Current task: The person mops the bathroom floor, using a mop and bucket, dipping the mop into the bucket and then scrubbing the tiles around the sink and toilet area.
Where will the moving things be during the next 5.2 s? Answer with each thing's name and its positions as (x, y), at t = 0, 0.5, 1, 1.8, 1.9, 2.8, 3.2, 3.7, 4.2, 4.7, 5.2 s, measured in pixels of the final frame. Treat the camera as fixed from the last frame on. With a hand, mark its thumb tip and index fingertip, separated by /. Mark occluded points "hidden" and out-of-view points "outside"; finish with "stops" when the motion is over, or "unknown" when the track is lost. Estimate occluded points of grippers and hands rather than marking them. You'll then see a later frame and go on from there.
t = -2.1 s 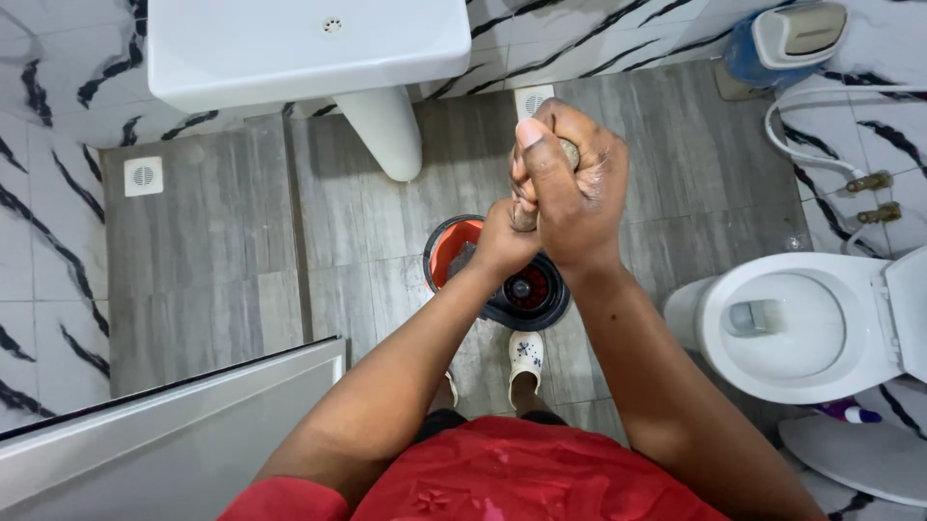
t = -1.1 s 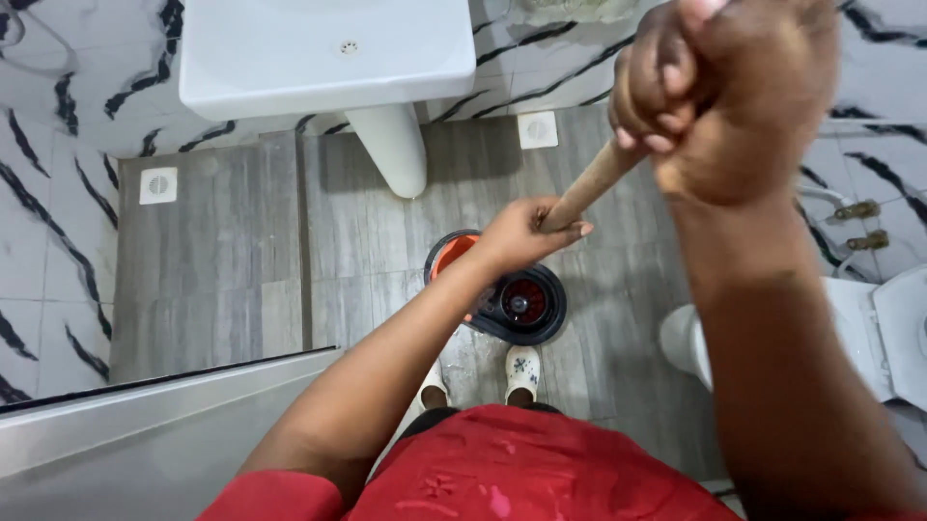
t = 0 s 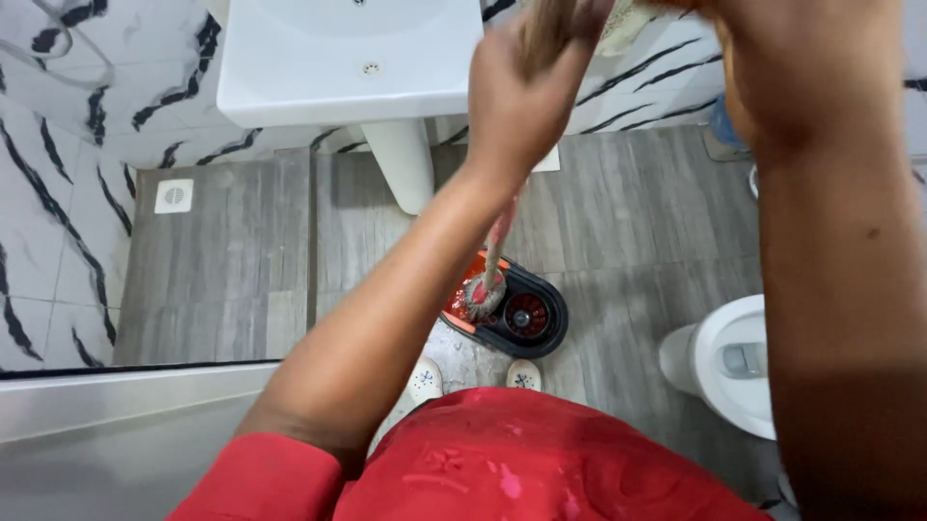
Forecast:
mop with wooden handle and grey head: (503, 224) (549, 216) (583, 209) (571, 208) (506, 304) (568, 256) (551, 265) (539, 282) (527, 302) (519, 279) (522, 250)

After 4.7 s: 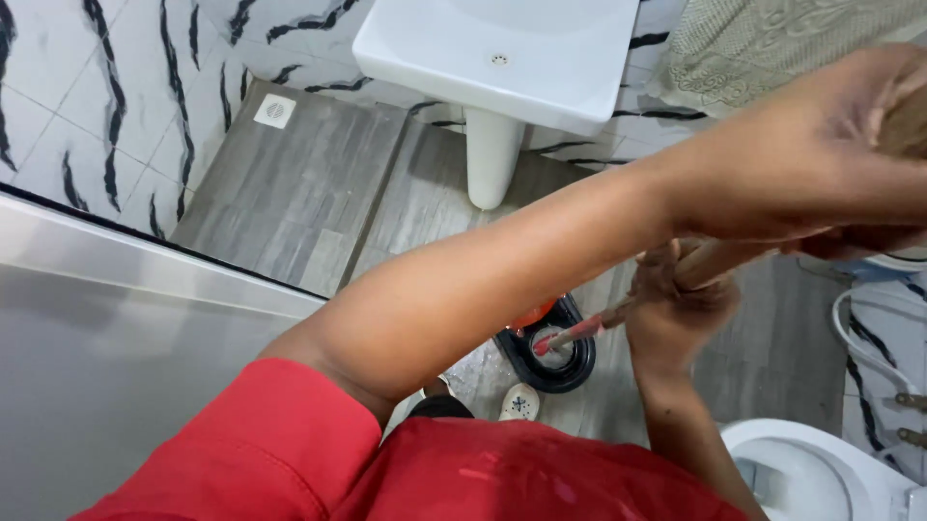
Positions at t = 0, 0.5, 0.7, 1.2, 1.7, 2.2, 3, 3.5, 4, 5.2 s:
mop with wooden handle and grey head: (613, 316) (626, 287) (622, 278) (612, 268) (593, 224) (499, 136) outside outside outside outside
left hand: outside outside/(914, 132) (917, 175)/(902, 158) (899, 228)/(884, 233) (891, 96)/(893, 40) (478, 196)/(494, 154) outside outside (137, 23)/(136, 22) outside
right hand: (654, 243)/(652, 257) (678, 225)/(700, 200) (694, 213)/(696, 207) (672, 232)/(710, 218) (675, 151)/(702, 131) outside outside outside outside outside

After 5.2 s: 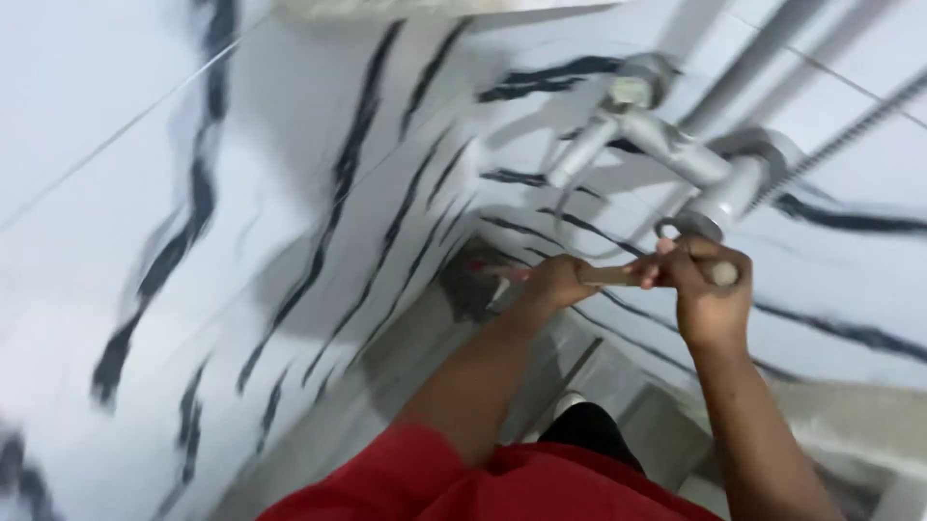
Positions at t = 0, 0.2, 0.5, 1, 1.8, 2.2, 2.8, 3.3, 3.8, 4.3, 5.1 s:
mop with wooden handle and grey head: (591, 275) (575, 266) (524, 308) (474, 307) (520, 241) (463, 328) (495, 274) (527, 230) (487, 313) (444, 340) (556, 279)
left hand: (592, 290)/(584, 277) (577, 288)/(573, 277) (530, 328)/(523, 317) (499, 317)/(483, 322) (546, 250)/(533, 254) (479, 342)/(463, 345) (509, 286)/(510, 279) (546, 244)/(538, 242) (497, 333)/(473, 333) (459, 347)/(456, 348) (571, 292)/(563, 289)
right hand: (661, 251)/(646, 265) (657, 215)/(644, 235) (601, 252)/(594, 281) (493, 297)/(506, 325) (539, 174)/(537, 208) (505, 247)/(498, 262) (529, 220)/(560, 266) (564, 166)/(555, 219) (556, 208)/(546, 251) (469, 274)/(493, 320) (611, 241)/(592, 291)

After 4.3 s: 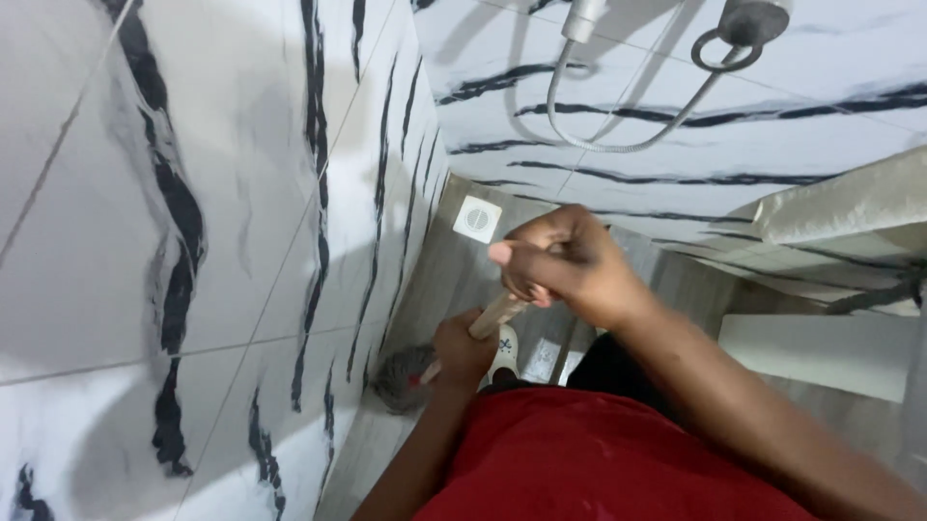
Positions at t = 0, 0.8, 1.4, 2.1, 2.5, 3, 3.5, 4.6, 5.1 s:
mop with wooden handle and grey head: (485, 324) (579, 220) (535, 327) (525, 258) (575, 235) (544, 304) (507, 315) (570, 262) (483, 356)
left hand: (496, 320)/(493, 321) (590, 225)/(579, 225) (542, 339)/(523, 338) (537, 237)/(530, 243) (586, 234)/(574, 238) (547, 316)/(531, 312) (520, 316)/(514, 310) (573, 279)/(558, 275) (495, 363)/(491, 361)
right hand: (501, 255)/(543, 296) (651, 165)/(641, 227) (631, 227)/(627, 268) (557, 271)/(596, 308) (653, 181)/(639, 247) (651, 189)/(638, 237) (562, 248)/(592, 300) (726, 125)/(696, 193) (527, 267)/(543, 311)

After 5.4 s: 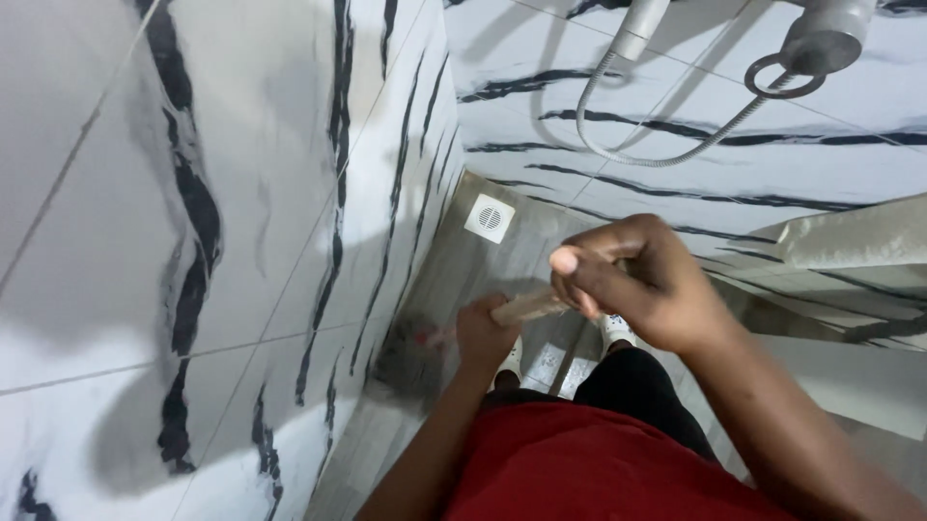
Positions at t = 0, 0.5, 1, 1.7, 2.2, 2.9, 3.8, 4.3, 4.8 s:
mop with wooden handle and grey head: (507, 314) (563, 241) (594, 255) (512, 341) (548, 244) (635, 255) (543, 304) (598, 229) (582, 267)
left hand: (518, 311)/(512, 309) (578, 230)/(559, 236) (594, 265)/(577, 261) (521, 335)/(516, 335) (556, 228)/(554, 239) (632, 272)/(617, 268) (552, 291)/(547, 299) (609, 227)/(598, 230) (581, 279)/(568, 278)
right hand: (564, 264)/(592, 314) (612, 256)/(612, 302) (794, 115)/(755, 182) (584, 257)/(595, 313) (625, 237)/(622, 291) (886, 140)/(805, 202) (633, 260)/(656, 321) (714, 181)/(685, 247) (736, 121)/(697, 175)

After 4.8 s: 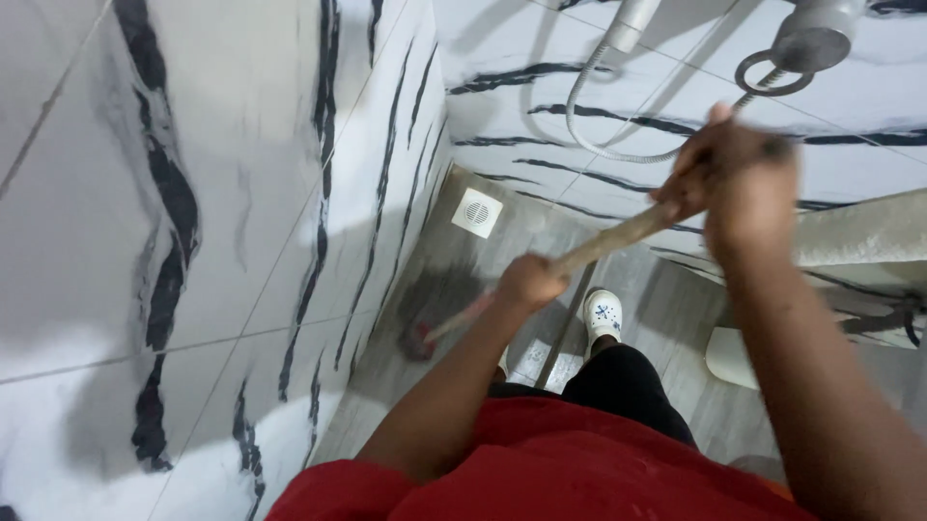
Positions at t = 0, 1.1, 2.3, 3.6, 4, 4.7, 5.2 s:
mop with wooden handle and grey head: (565, 265) (552, 220) (467, 346) (490, 322) (450, 375) (560, 221) (567, 214)
left hand: (565, 279)/(553, 277) (570, 210)/(557, 215) (475, 349)/(465, 348) (495, 332)/(475, 332) (458, 378)/(451, 376) (576, 206)/(558, 216) (573, 227)/(560, 222)
right hand: (714, 120)/(677, 174) (621, 199)/(609, 249) (515, 244)/(518, 284) (569, 212)/(554, 251) (493, 294)/(499, 323) (614, 210)/(619, 263) (717, 21)/(695, 71)

